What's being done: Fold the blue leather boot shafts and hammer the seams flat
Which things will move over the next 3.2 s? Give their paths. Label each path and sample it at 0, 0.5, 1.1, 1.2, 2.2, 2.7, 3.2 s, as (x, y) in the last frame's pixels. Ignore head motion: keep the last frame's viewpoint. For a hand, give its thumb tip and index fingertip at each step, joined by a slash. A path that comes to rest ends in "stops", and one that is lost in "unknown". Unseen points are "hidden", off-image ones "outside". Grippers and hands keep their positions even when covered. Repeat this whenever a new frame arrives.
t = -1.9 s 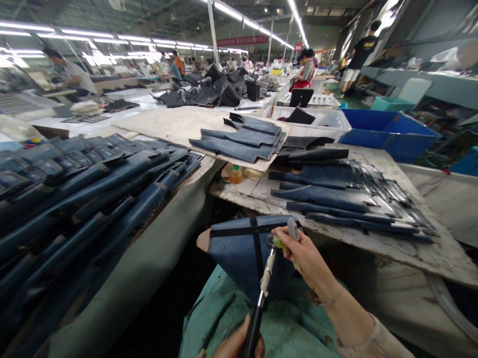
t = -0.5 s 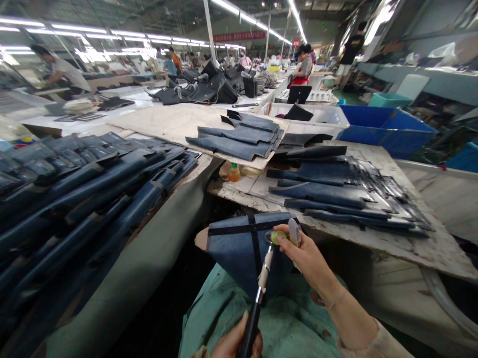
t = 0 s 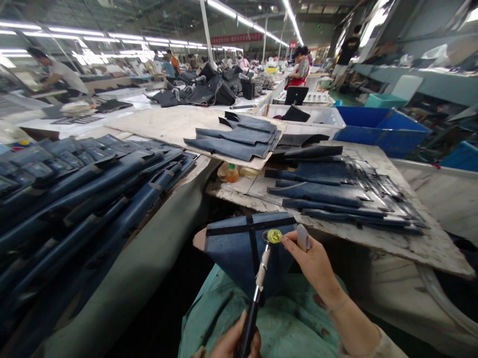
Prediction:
small mallet with black handle and yellow face: (259, 280) (259, 279) (232, 194) (235, 191) (237, 195) stops
small grey folding tool: (302, 237) (317, 272) (325, 247) (324, 245) (293, 207) (197, 183) hidden
blue leather boot shaft: (248, 251) (248, 251) (248, 251) (248, 251) (249, 250) (132, 234) (402, 140)
right hand: (281, 238)/(283, 243) (306, 276)/(313, 281) (311, 247)/(307, 260) (311, 246)/(305, 259) (284, 212)/(295, 222) (187, 198)/(210, 208) outside

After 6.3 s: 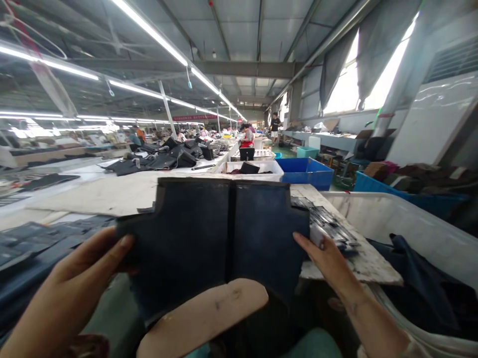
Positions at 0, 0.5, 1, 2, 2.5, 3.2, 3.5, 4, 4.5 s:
small grey folding tool: (317, 237) (224, 212) (224, 236) (257, 260) (272, 323) (271, 323) (274, 323) (278, 323) (258, 283)
blue leather boot shaft: (220, 239) (39, 298) (157, 302) (208, 326) (213, 331) (206, 331) (211, 327) (212, 323) (206, 323)
right hand: (294, 234)/(290, 233) (204, 220)/(216, 226) (215, 243)/(225, 247) (255, 263)/(250, 262) (271, 316)/(257, 296) (273, 317)/(260, 292) (279, 319)/(263, 295) (274, 321)/(265, 296) (267, 294)/(258, 280)

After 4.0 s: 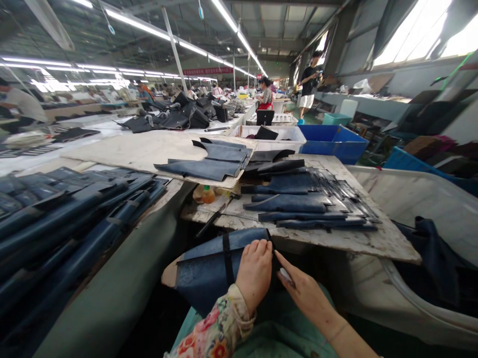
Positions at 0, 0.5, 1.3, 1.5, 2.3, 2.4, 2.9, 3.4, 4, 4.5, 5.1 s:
small grey folding tool: (286, 275) (270, 241) (234, 251) (232, 251) (229, 257) (229, 256) (229, 259) (228, 255) (235, 251) (214, 258) (176, 268)
blue leather boot shaft: (226, 267) (222, 267) (224, 271) (226, 274) (224, 279) (224, 279) (225, 275) (226, 271) (226, 273) stops
left hand: (268, 257)/(272, 244) (264, 257)/(269, 245) (224, 267)/(231, 253) (220, 275)/(225, 256) (213, 276)/(216, 261) (213, 270)/(217, 261) (216, 270)/(225, 259) (216, 270)/(227, 258) (219, 275)/(226, 260) (204, 276)/(211, 261) (172, 287)/(176, 270)
right hand: (282, 273)/(276, 253) (279, 252)/(270, 239) (241, 260)/(231, 251) (239, 260)/(230, 251) (235, 260)/(228, 257) (235, 260)/(227, 258) (235, 261)/(228, 260) (233, 260)/(226, 256) (245, 258)/(235, 250) (223, 265)/(211, 261) (184, 277)/(174, 273)

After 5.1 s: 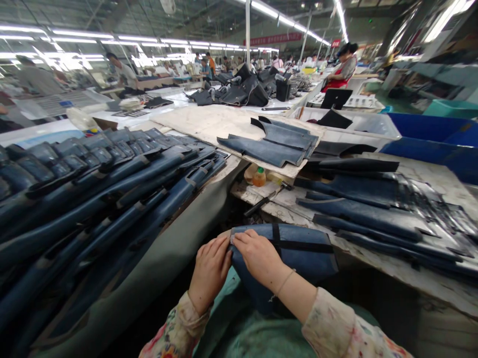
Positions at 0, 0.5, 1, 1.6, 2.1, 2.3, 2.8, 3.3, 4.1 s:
small mallet with black handle and yellow face: (262, 202) (262, 202) (265, 200) (247, 241) (253, 257) (256, 273) (262, 262) (304, 255) (227, 276)
small grey folding tool: (234, 239) (273, 244) (285, 254) (291, 266) (290, 266) (292, 268) (291, 264) stops
left hand: (229, 253)/(232, 240) (236, 243)/(239, 240) (267, 208)/(264, 203) (233, 258)/(230, 267) (233, 284)/(235, 287) (235, 294)/(234, 303) (242, 289)/(246, 287) (279, 269)/(274, 277) (206, 304)/(206, 302)
right hand: (241, 250)/(232, 242) (285, 255)/(269, 245) (299, 272)/(283, 254) (306, 286)/(288, 266) stops

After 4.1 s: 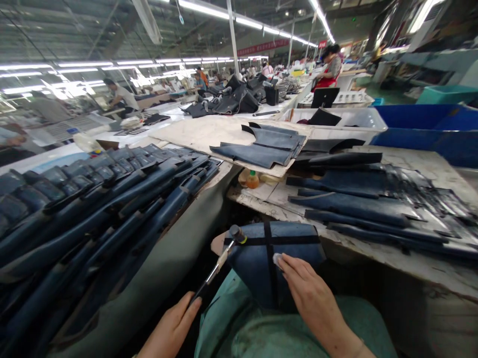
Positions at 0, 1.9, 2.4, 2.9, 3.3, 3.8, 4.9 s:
small mallet with black handle and yellow face: (216, 270) (265, 194) (265, 194) (265, 194) (265, 194) (265, 194) hidden
small grey folding tool: (277, 259) (229, 218) outside outside (311, 235) (284, 235) (371, 188)
blue leather boot shaft: (270, 261) (242, 246) (308, 187) outside hidden hidden hidden
blue leather boot shaft: (252, 155) (252, 155) (252, 155) (252, 155) (252, 155) (248, 151) (269, 131)
right hand: (291, 276)/(277, 260) (242, 224)/(248, 228) outside/(473, 146) outside (328, 244)/(313, 234) (300, 241)/(287, 235) (348, 190)/(347, 178)

